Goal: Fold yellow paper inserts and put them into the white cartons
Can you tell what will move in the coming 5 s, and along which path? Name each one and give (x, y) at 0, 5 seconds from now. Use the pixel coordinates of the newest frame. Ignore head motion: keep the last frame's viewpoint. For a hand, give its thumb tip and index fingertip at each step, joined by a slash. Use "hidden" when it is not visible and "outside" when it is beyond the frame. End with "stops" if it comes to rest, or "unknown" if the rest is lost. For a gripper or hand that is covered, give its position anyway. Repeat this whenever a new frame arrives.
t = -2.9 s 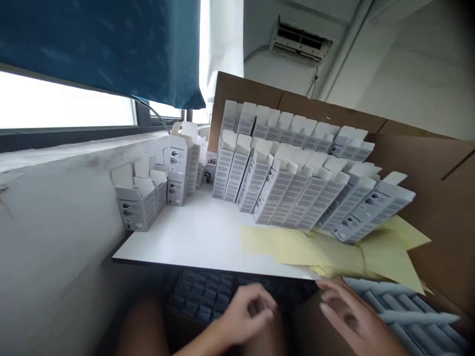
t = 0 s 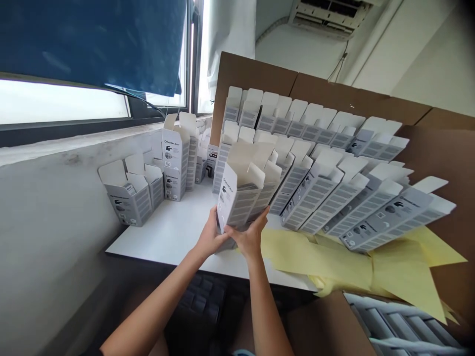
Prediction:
bunch of open white cartons: (246, 192) (233, 192)
right hand: (227, 224)/(269, 207) (252, 271)/(281, 239)

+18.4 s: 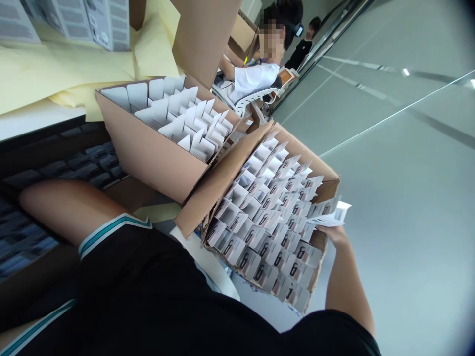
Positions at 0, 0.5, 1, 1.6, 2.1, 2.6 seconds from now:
right hand: (316, 225)/(321, 215) (334, 211)/(338, 204) (81, 91)/(69, 48) unknown

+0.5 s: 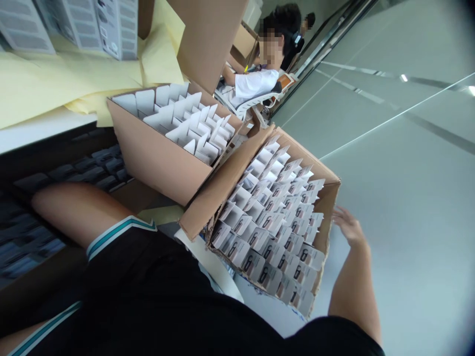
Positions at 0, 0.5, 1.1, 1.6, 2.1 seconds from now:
right hand: (336, 215)/(340, 208) (98, 103)/(90, 64) unknown

